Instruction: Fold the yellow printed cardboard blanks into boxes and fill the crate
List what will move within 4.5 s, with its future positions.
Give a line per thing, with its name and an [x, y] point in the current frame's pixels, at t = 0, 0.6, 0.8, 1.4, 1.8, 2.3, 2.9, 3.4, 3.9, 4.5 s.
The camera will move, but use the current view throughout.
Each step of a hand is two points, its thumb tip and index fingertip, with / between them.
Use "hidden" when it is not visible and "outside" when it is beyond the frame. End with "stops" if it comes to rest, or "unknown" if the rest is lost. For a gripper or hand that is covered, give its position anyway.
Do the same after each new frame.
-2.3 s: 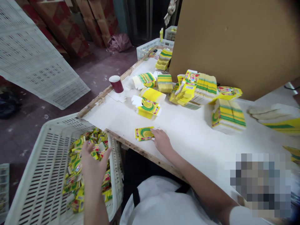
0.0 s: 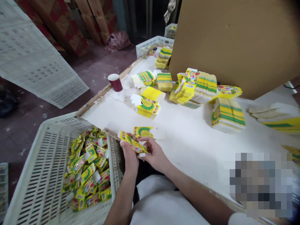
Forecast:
yellow printed carton: [133, 143] [143, 133] [146, 143] [151, 150] [149, 140] [145, 144] [144, 144] [90, 144] hidden hidden
left hand: [120, 141]/[132, 135] [141, 148]/[125, 128] [154, 154]/[147, 131] [153, 154]/[152, 139] [149, 149]/[143, 135] [145, 151]/[142, 137] [144, 152]/[141, 138] [101, 149]/[84, 141] [123, 144]/[118, 137] [126, 135]/[135, 130]
right hand: [139, 158]/[139, 142] [158, 136]/[150, 136] [155, 143]/[149, 139] [152, 141]/[150, 127] [156, 142]/[150, 130] [156, 147]/[145, 139] [149, 150]/[143, 145] [152, 137]/[151, 133] [155, 138]/[150, 134] [145, 153]/[148, 146]

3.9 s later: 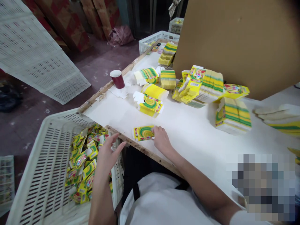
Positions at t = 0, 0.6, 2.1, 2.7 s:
yellow printed carton: [144, 133] hidden [128, 145] [128, 155]
left hand: [124, 143]/[119, 135] [128, 133]/[137, 129] [158, 149]/[150, 132] [154, 151]/[150, 132]
right hand: [156, 137]/[152, 132] [147, 152]/[150, 146] [158, 134]/[157, 122] [155, 148]/[147, 136]

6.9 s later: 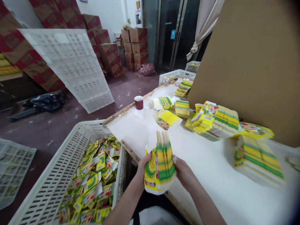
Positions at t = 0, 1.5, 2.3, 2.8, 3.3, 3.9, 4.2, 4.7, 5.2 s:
thick stack of yellow carton blanks: [159, 164] hidden [182, 201] [178, 212] [164, 196] [162, 169] [164, 173] [171, 178] [166, 168]

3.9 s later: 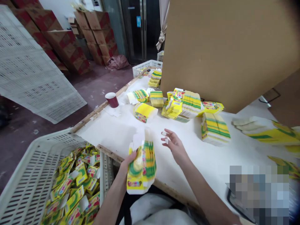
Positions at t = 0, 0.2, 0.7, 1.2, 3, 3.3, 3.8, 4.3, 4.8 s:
thick stack of yellow carton blanks: [142, 162] [144, 165] [150, 168] [146, 159] [137, 144] [148, 144] [146, 143] [144, 144] [145, 141]
left hand: [139, 152]/[144, 150] [147, 156]/[141, 147] [154, 161]/[143, 147] [146, 150]/[141, 144] [137, 136]/[135, 132] [150, 146]/[145, 129] [151, 149]/[145, 130] [139, 154]/[137, 134] [141, 154]/[138, 132]
right hand: [165, 138]/[165, 131] [164, 141]/[163, 129] [151, 147]/[151, 144] [176, 134]/[176, 141] unknown

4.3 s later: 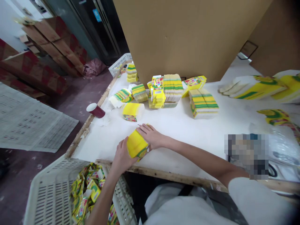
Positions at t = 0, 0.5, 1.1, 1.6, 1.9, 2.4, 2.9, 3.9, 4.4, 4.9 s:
thick stack of yellow carton blanks: [138, 144] [139, 141] [138, 143] [137, 144] [132, 141] [127, 139] [131, 137] stops
left hand: [137, 155]/[128, 137] [138, 154]/[129, 135] [138, 153]/[123, 136] [136, 152]/[122, 138] [132, 151]/[119, 138] [129, 147]/[114, 134] [136, 145]/[123, 130] stops
right hand: [148, 151]/[137, 128] [144, 161]/[134, 134] [153, 153]/[143, 127] [149, 150]/[144, 127] [142, 146]/[139, 127] [137, 146]/[132, 125] [139, 145]/[133, 125] [150, 146]/[142, 135] [148, 140]/[142, 138] [144, 141]/[142, 138]

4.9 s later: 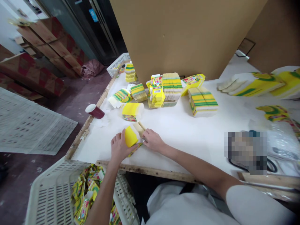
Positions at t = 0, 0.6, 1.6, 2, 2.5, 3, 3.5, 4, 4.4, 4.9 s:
thin bunch of yellow carton blanks: hidden hidden [138, 152] [140, 162] stops
thin bunch of yellow carton blanks: hidden hidden hidden hidden hidden hidden [135, 150] [139, 151] [142, 161] [142, 161]
right hand: [144, 141]/[142, 138] [143, 147]/[137, 143] [149, 146]/[146, 145] [156, 159]/[154, 156] [151, 141]/[147, 142] [144, 141]/[142, 137] [138, 148]/[140, 151] [153, 147]/[148, 147] [152, 146]/[148, 143] [149, 138]/[146, 139]

